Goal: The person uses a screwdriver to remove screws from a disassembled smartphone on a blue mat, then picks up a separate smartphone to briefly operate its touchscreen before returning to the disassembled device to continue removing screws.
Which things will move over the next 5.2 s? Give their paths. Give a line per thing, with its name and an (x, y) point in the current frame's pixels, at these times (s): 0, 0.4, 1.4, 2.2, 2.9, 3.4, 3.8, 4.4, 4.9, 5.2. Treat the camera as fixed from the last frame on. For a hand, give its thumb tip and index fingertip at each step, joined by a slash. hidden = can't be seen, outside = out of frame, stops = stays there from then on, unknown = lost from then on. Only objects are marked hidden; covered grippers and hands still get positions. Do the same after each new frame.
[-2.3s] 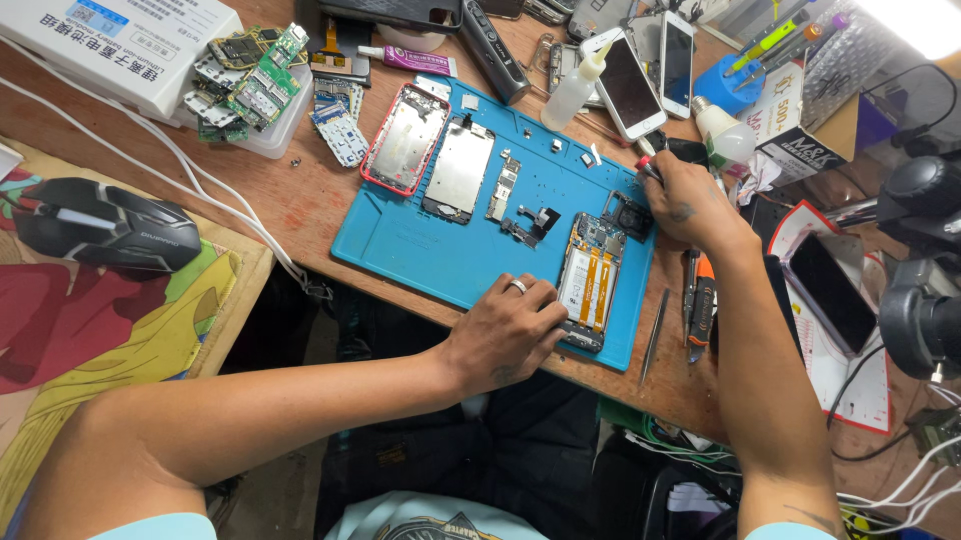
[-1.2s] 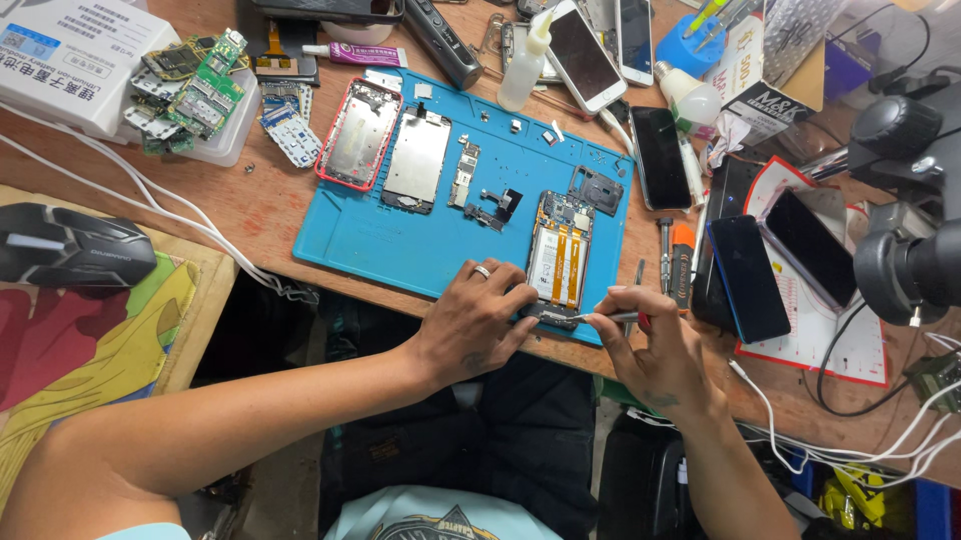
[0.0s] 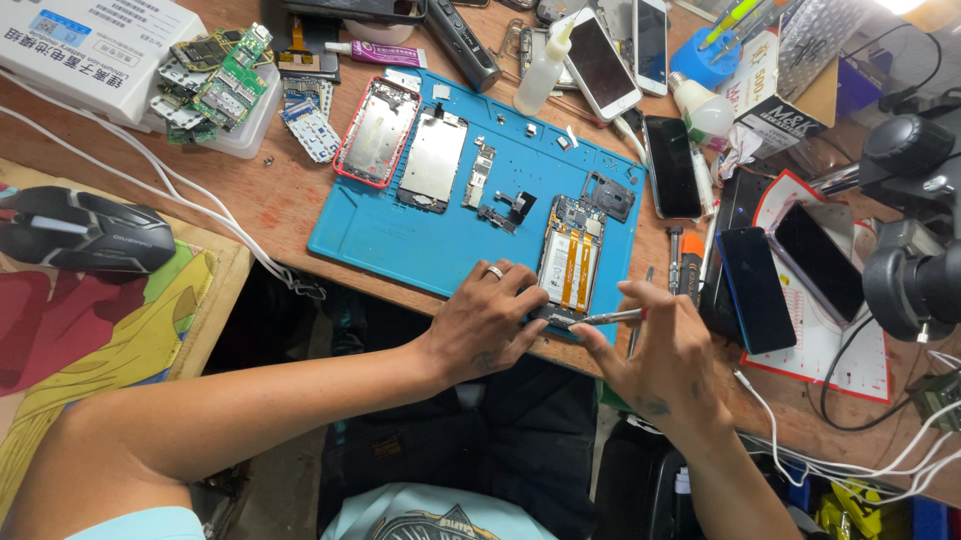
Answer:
red-capped precision screwdriver: (616, 316) (620, 317) (606, 327) (611, 328) (613, 329) (611, 329) (616, 325) (587, 333) (574, 340) (569, 337)
right hand: (586, 333)/(627, 294) (588, 328)/(628, 292) (595, 338)/(621, 301) (592, 339)/(621, 300) (586, 334)/(620, 298) (594, 336)/(620, 296) (595, 331)/(628, 286) (580, 339)/(578, 322) (570, 339)/(574, 329) (565, 341)/(576, 330)

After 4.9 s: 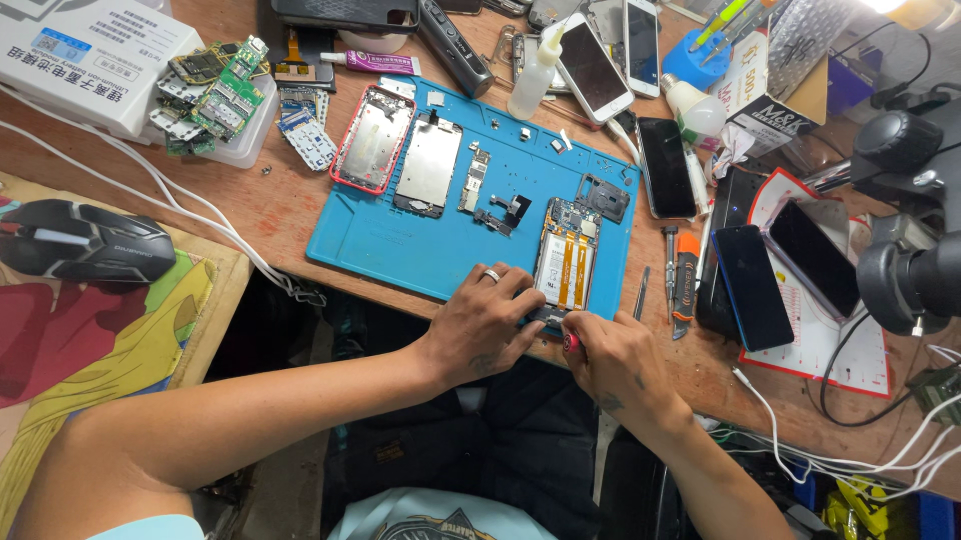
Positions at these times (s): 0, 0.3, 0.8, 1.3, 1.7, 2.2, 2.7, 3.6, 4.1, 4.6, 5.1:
red-capped precision screwdriver: (571, 341) (566, 337) (571, 331) (573, 330) (654, 207) (620, 152) (659, 167) (635, 330) (629, 332) (632, 325) (625, 323)
right hand: (566, 339)/(570, 329) (562, 342)/(572, 331) (566, 339)/(579, 327) (571, 338)/(582, 321) (641, 215)/(655, 208) (611, 163)/(619, 158) (644, 172)/(652, 183) (610, 336)/(635, 305) (604, 338)/(626, 314) (603, 329)/(644, 313) (599, 341)/(636, 305)

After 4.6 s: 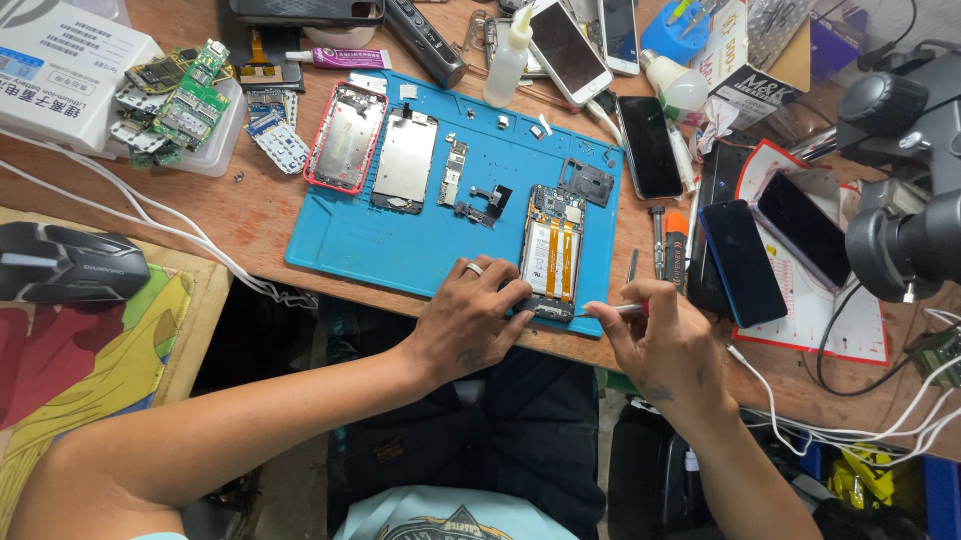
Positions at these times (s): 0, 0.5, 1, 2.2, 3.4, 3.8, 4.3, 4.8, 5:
red-capped precision screwdriver: (622, 309) (614, 307) (614, 312) (610, 316) (615, 312) (678, 304) (580, 315) (571, 313) (570, 312)
right hand: (593, 315)/(633, 295) (589, 327)/(624, 288) (588, 327)/(614, 287) (595, 333)/(614, 291) (587, 329)/(617, 281) (636, 303)/(663, 260) (576, 325)/(581, 314) stops

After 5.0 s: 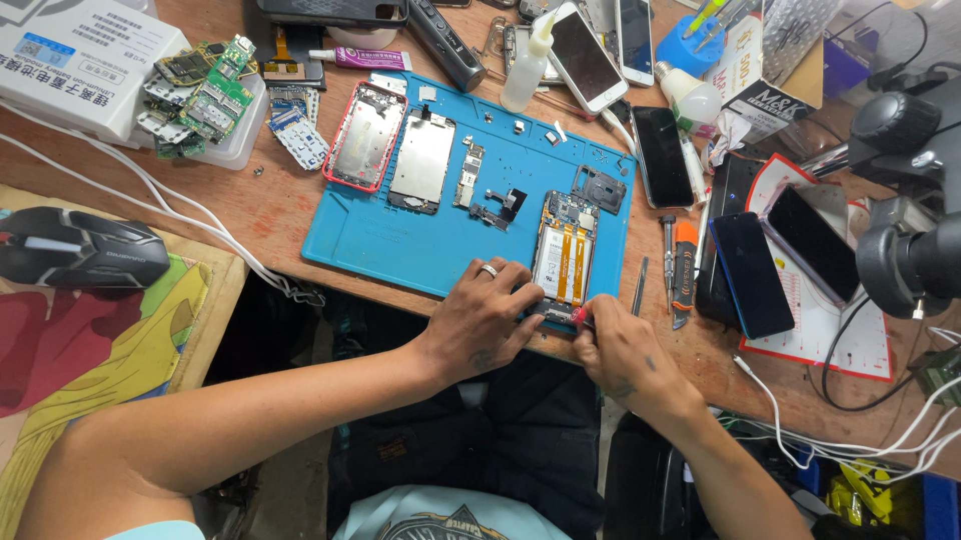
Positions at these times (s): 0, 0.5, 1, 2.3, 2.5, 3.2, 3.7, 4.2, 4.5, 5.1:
red-capped precision screwdriver: (580, 316) (635, 211) (609, 134) (643, 310) (639, 310) (635, 309) (625, 306) (624, 304) (623, 308) (631, 304)
right hand: (580, 328)/(591, 321) (628, 224)/(638, 216) (606, 142)/(621, 138) (620, 316)/(651, 288) (616, 317)/(644, 290) (609, 313)/(641, 291) (605, 317)/(633, 293) (605, 318)/(639, 286) (606, 319)/(635, 285) (609, 310)/(638, 274)

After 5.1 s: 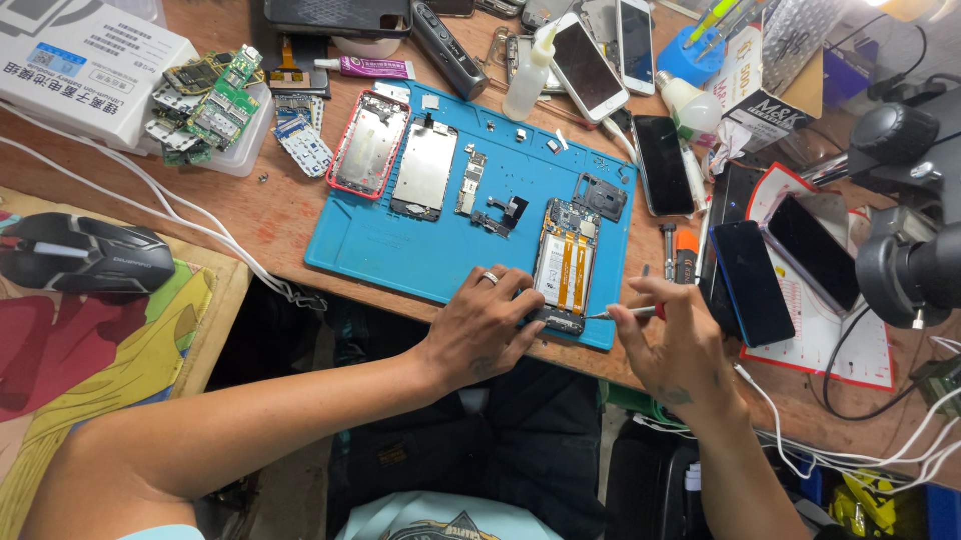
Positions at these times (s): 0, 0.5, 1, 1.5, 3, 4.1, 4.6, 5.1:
red-capped precision screwdriver: (631, 312) (621, 317) (631, 312) (630, 301) (589, 325) (620, 140) (629, 185) (595, 326)
right hand: (608, 318)/(637, 282) (609, 332)/(630, 288) (605, 325)/(629, 280) (618, 316)/(622, 271) (584, 331)/(596, 318) (614, 153)/(629, 156) (611, 201)/(620, 204) (570, 344)/(575, 323)

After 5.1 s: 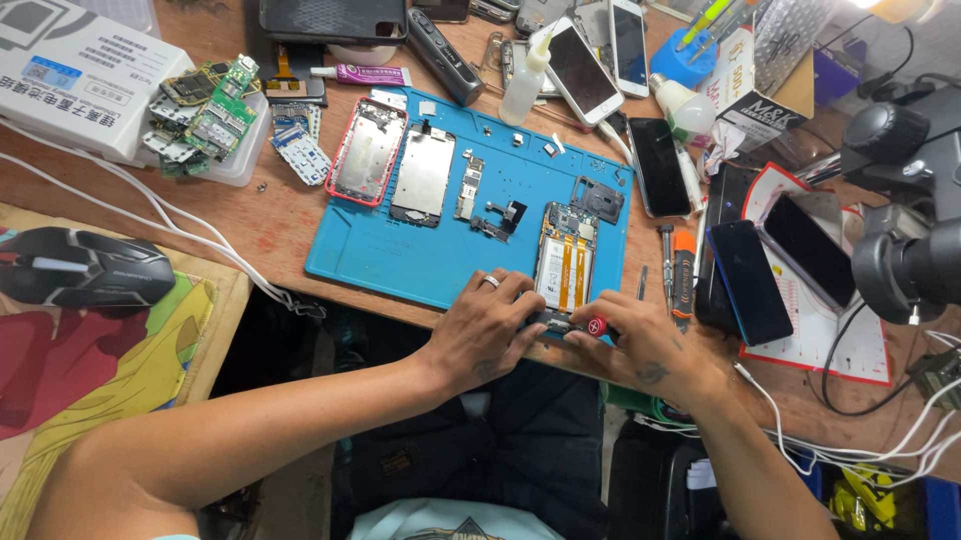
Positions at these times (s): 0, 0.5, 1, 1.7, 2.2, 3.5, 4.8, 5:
red-capped precision screwdriver: (596, 326) (598, 319) (592, 313) (589, 309) (588, 308) (632, 298) (619, 318) (619, 318)
right hand: (572, 344)/(577, 323) (571, 346)/(586, 320) (570, 345)/(590, 324) (576, 343)/(596, 319) (575, 344)/(598, 318) (613, 309)/(622, 300) (610, 324)/(630, 308) (605, 323)/(626, 305)

